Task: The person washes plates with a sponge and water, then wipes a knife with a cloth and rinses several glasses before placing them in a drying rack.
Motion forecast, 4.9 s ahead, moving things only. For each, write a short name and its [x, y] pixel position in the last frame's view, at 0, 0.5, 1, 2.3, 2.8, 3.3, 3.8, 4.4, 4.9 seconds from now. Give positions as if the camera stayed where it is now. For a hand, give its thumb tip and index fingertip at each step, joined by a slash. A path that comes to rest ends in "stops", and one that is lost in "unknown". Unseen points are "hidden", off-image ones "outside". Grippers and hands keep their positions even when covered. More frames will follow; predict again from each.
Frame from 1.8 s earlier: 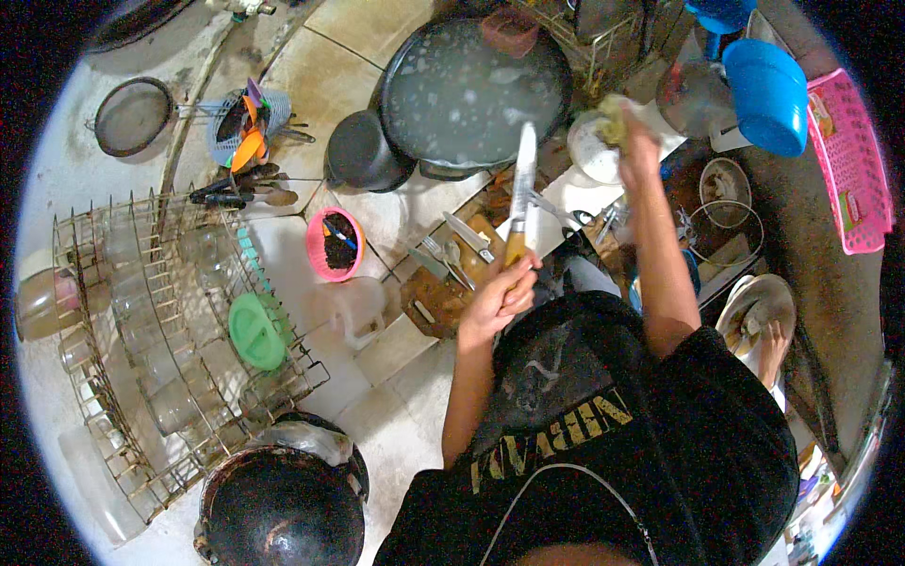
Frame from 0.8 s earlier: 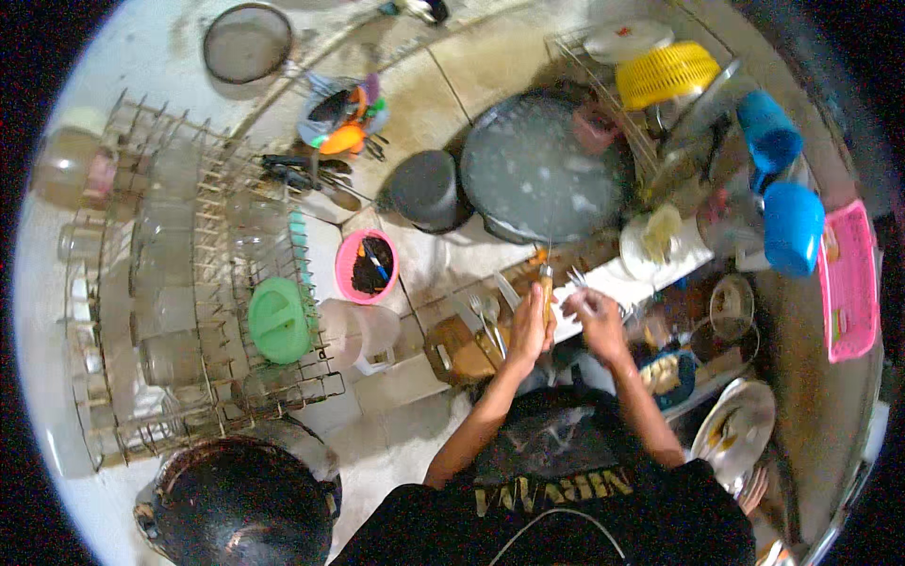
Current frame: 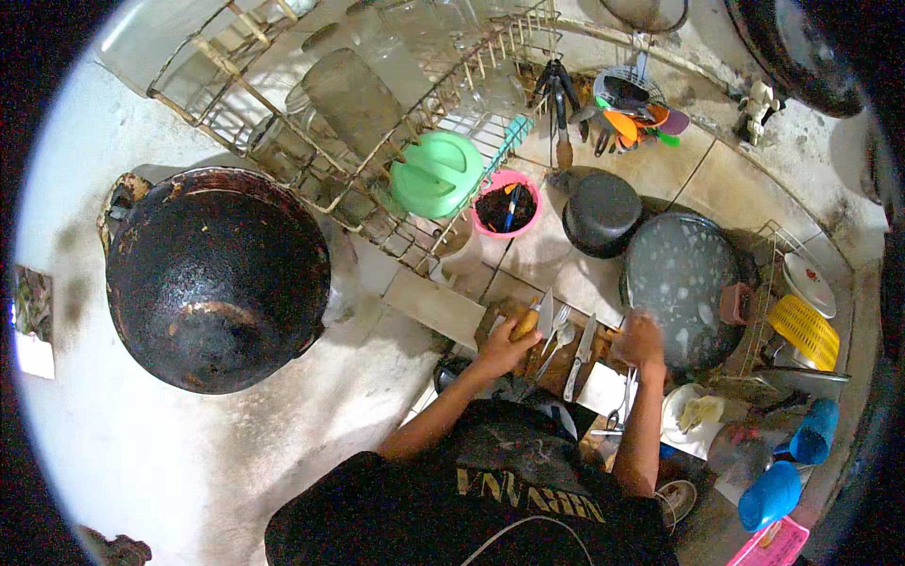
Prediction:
wooden-handled knife: [536, 314] [522, 318] [520, 324] [535, 330] [603, 374] [597, 422] [576, 449] [579, 444] [562, 345]
clear glass mug: [491, 96] [501, 91] [515, 101] [677, 336] outside outside outside hidden hidden
left hand: [538, 336]/[527, 331] [527, 340]/[523, 330] [521, 347]/[522, 333] [527, 353]/[518, 352] [571, 391]/[564, 386] [568, 429]/[564, 426] [543, 455]/[539, 451] [553, 453]/[547, 448] [546, 369]/[536, 368]
right hand: [618, 327]/[623, 316] [530, 105]/[539, 99] [524, 96]/[522, 101] [661, 373]/[639, 372] outside outside outside outside [599, 400]/[630, 385]

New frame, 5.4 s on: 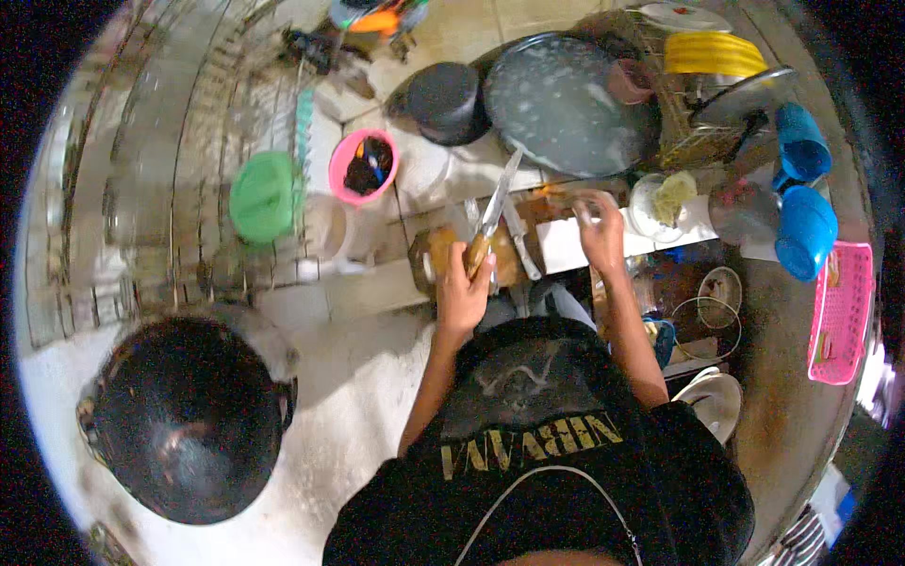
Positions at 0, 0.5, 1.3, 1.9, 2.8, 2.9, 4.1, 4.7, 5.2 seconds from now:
wooden-handled knife: [492, 215] [558, 177] [560, 163] [535, 163] [584, 237] [579, 237] [566, 248] [562, 239] [559, 243]
left hand: [493, 262]/[473, 255] [547, 213]/[530, 207] [528, 189]/[526, 193] [487, 218]/[496, 217] [485, 212]/[491, 220] [482, 213]/[488, 220] [451, 220]/[454, 219] [439, 238]/[443, 247] [476, 263]/[460, 271]
right hand: [581, 212]/[583, 202] [614, 209]/[614, 203] [567, 198]/[555, 202] [521, 191]/[521, 198] [565, 271]/[586, 256] [559, 273]/[581, 256] [551, 284]/[568, 269] [523, 255]/[530, 247] [501, 266]/[503, 258]

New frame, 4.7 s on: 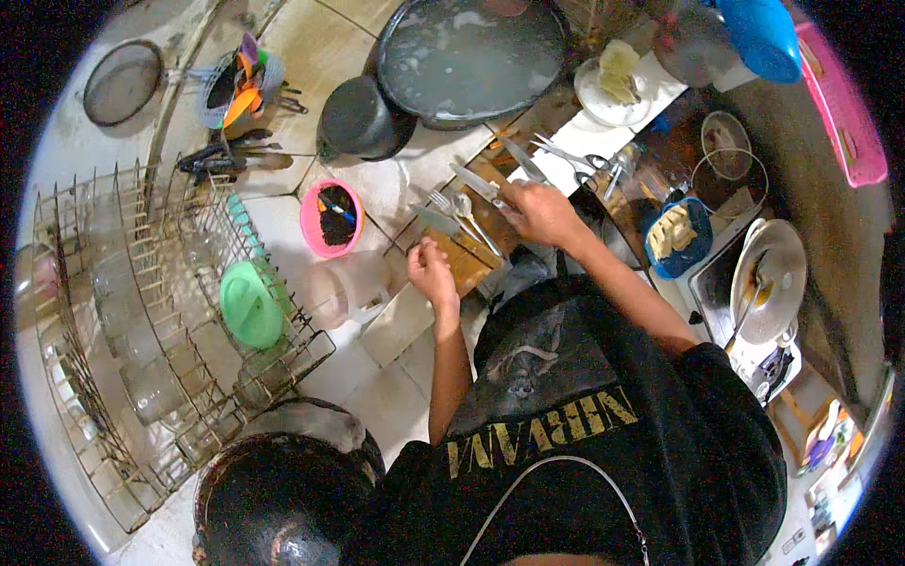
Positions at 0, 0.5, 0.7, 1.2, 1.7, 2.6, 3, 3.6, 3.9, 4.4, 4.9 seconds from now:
clear glass mug: hidden hidden hidden [233, 237] [244, 227] [460, 17] [682, 70] [668, 66] [606, 62] [426, 177] [245, 201]
left hand: [425, 238]/[435, 243] [474, 241]/[465, 256] [476, 240]/[467, 252] [458, 235]/[459, 244] [446, 264]/[451, 268] [455, 231]/[459, 234] [478, 202]/[483, 207] [472, 217]/[478, 218] [458, 217]/[467, 220] [397, 266]/[411, 263] [400, 303]/[415, 301]
right hand: [511, 210]/[513, 199] [497, 232]/[496, 222] [506, 219]/[505, 210] [498, 207]/[498, 199] [235, 240]/[233, 228] [488, 33]/[478, 48] [706, 103]/[688, 105] [690, 100]/[676, 98] [632, 86]/[618, 92] [436, 197]/[442, 211] [227, 232]/[235, 233]

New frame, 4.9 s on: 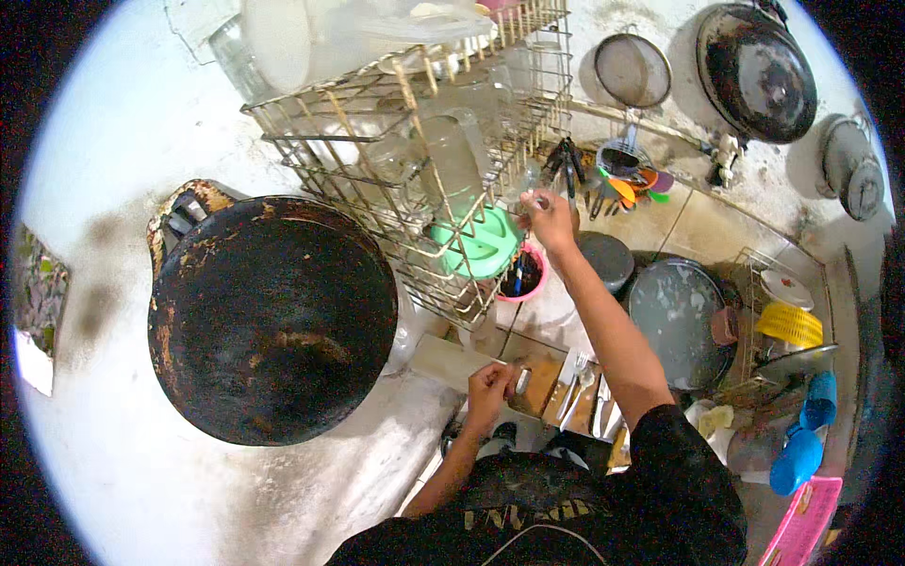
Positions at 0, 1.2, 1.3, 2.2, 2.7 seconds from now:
clear glass tumbler: [518, 78] [518, 78] [518, 78] [615, 84] [701, 492]
left hand: [509, 366]/[513, 377] [516, 369]/[520, 375] [515, 368]/[520, 375] [527, 369]/[528, 374] [560, 376]/[558, 384]
right hand: [523, 198]/[521, 204] [578, 141]/[577, 138] [556, 97]/[563, 84] [650, 83]/[636, 83] [713, 513]/[708, 490]

